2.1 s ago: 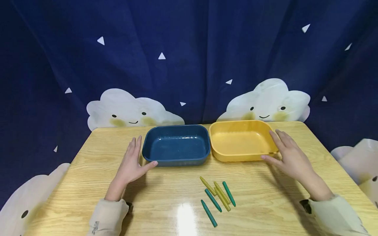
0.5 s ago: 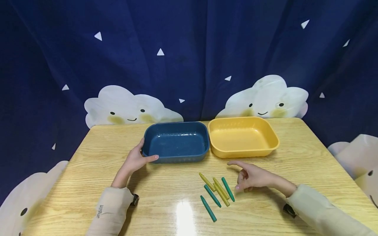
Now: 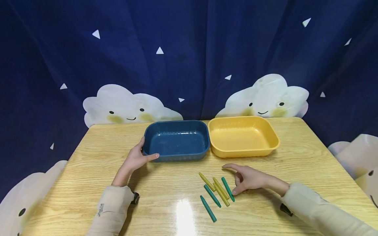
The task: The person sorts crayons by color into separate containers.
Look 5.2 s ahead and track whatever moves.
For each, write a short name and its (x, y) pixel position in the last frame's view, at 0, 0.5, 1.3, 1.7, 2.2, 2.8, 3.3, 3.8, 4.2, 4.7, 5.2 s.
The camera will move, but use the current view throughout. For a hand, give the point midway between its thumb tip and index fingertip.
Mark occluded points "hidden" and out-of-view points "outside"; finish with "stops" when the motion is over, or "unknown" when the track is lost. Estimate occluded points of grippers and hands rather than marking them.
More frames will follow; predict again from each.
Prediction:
green crayon: (228, 189) (228, 189) (230, 186) (229, 178) (232, 164) (228, 150) (222, 142) (212, 137) (205, 134) (199, 133) (191, 131)
right hand: (228, 179) (227, 185) (229, 182) (229, 173) (231, 158) (227, 145) (221, 137) (212, 132) (205, 129) (198, 129) (191, 127)

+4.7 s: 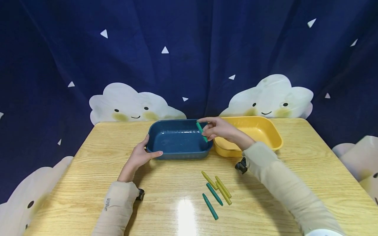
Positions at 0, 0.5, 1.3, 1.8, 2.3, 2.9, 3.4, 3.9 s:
green crayon: (202, 132) (195, 129) (186, 127) (182, 126) (175, 127) (176, 134) (168, 146) (168, 146)
right hand: (201, 128) (194, 126) (186, 123) (182, 122) (174, 124) (175, 131) (177, 131) (179, 129)

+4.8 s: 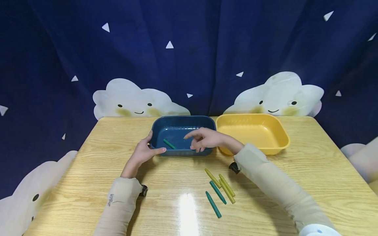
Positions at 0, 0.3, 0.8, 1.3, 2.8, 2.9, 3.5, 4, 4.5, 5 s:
green crayon: (213, 205) (213, 205) (213, 205) (213, 205) (210, 203) (209, 201) (206, 198) (203, 190) (202, 181) (201, 166)
right hand: (189, 143) (191, 154) (197, 170) (205, 187) (212, 192) (212, 191) (209, 188) (205, 180) (202, 169) (201, 155)

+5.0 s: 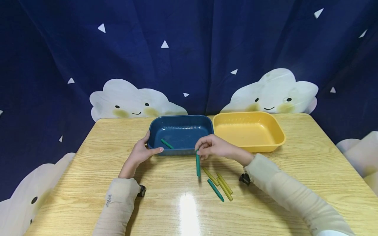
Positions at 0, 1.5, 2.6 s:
green crayon: (198, 163) (194, 137) (188, 116)
right hand: (198, 152) (196, 127) (190, 106)

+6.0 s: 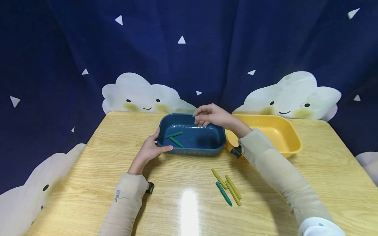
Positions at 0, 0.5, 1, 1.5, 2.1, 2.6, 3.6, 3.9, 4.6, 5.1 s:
green crayon: (224, 194) (224, 194) (224, 194) (224, 194) (224, 194) (224, 194) (224, 193) (220, 182) (216, 159) (212, 144)
right hand: (196, 118) (207, 130) (216, 150) (220, 173) (221, 184) (221, 186) (221, 186) (218, 175) (216, 149) (213, 134)

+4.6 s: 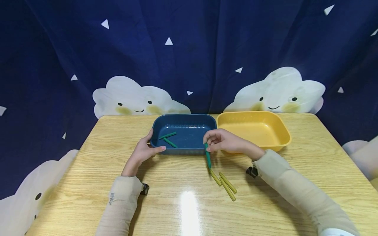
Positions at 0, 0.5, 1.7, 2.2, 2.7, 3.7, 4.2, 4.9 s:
green crayon: (208, 156) (204, 142) (193, 117) (188, 109) (180, 108) (174, 123) (180, 136) (178, 137)
right hand: (207, 147) (204, 132) (195, 108) (190, 102) (183, 102) (180, 120) (182, 127) (179, 121)

